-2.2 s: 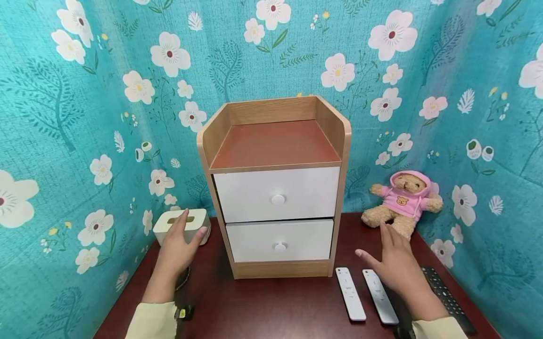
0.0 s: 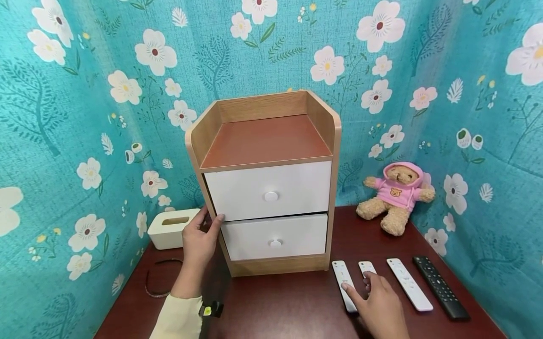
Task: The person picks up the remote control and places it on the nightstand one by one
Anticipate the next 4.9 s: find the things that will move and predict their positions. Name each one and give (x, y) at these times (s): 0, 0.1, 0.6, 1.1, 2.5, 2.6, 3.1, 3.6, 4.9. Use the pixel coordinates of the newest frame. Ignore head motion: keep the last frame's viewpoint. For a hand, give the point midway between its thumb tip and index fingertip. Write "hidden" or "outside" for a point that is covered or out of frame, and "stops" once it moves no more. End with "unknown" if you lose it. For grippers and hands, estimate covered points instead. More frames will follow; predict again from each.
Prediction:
white remote control: (344, 284) (344, 284) (346, 285) (346, 285) (347, 281) (350, 277) (362, 260) (371, 243) (268, 167)
right hand: (360, 282) (359, 283) (353, 290) (352, 299) (358, 293) (360, 290) (375, 274) (384, 261) (278, 185)

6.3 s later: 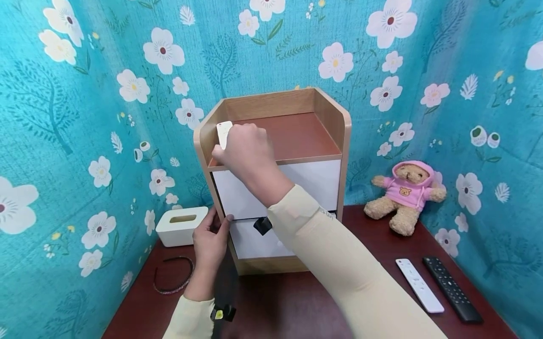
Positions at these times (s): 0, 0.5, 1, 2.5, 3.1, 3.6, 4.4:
right hand: (232, 150) (230, 154) (225, 159) (331, 228) (366, 256) (380, 268) (390, 284)

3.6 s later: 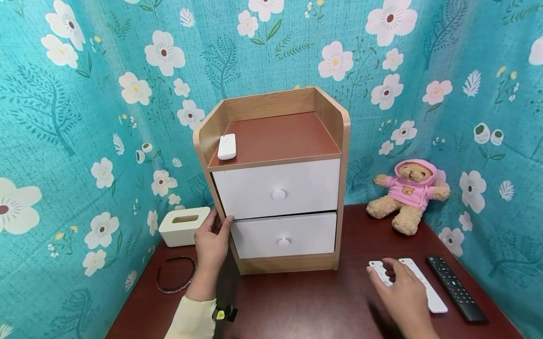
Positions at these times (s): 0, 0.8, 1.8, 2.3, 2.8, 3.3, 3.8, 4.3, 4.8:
white remote control: (381, 274) (381, 274) (386, 284) (386, 282) (382, 271) (381, 253) (368, 235) (322, 199) (287, 160)
right hand: (382, 267) (392, 284) (392, 294) (394, 293) (390, 280) (389, 262) (377, 246) (332, 210) (296, 171)

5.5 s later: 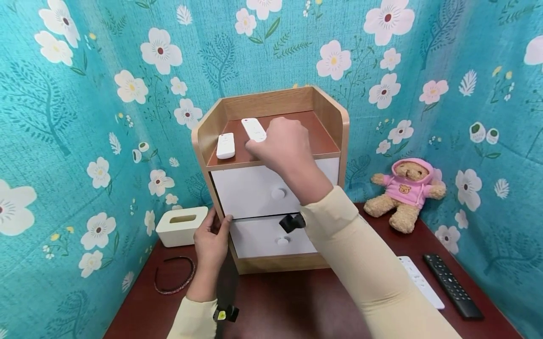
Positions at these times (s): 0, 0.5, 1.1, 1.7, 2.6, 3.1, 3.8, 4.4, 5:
white remote control: (256, 132) (245, 131) (244, 136) (252, 142) stops
right hand: (268, 147) (254, 144) (252, 147) (268, 144) (331, 209) (359, 230) (391, 253) (417, 270) (427, 283)

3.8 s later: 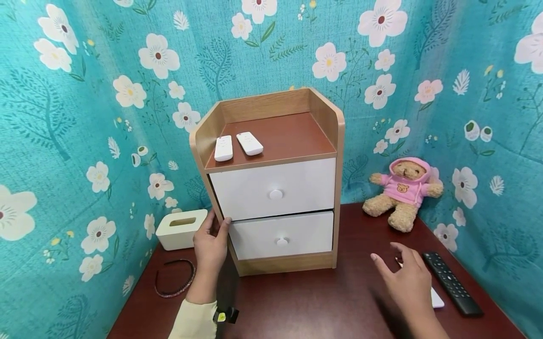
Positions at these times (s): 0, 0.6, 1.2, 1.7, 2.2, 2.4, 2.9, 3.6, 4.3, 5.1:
white remote control: (435, 298) (435, 298) (415, 276) (413, 275) (413, 275) (413, 275) (415, 276) (407, 262) (385, 238) (322, 171)
right hand: (389, 252) (416, 268) (426, 281) (427, 284) (427, 290) (427, 291) (427, 293) (417, 274) (396, 249) (334, 180)

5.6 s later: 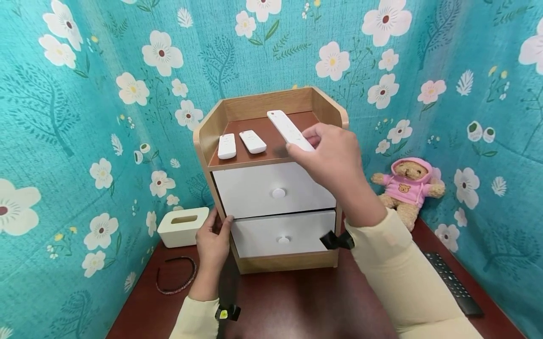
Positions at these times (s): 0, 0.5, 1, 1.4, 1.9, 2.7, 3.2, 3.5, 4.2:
white remote control: (290, 132) (276, 127) (273, 132) (271, 134) (272, 133) (277, 139) stops
right hand: (302, 142) (291, 140) (285, 146) (284, 147) (285, 142) (334, 163) (387, 206) (411, 222) (444, 258)

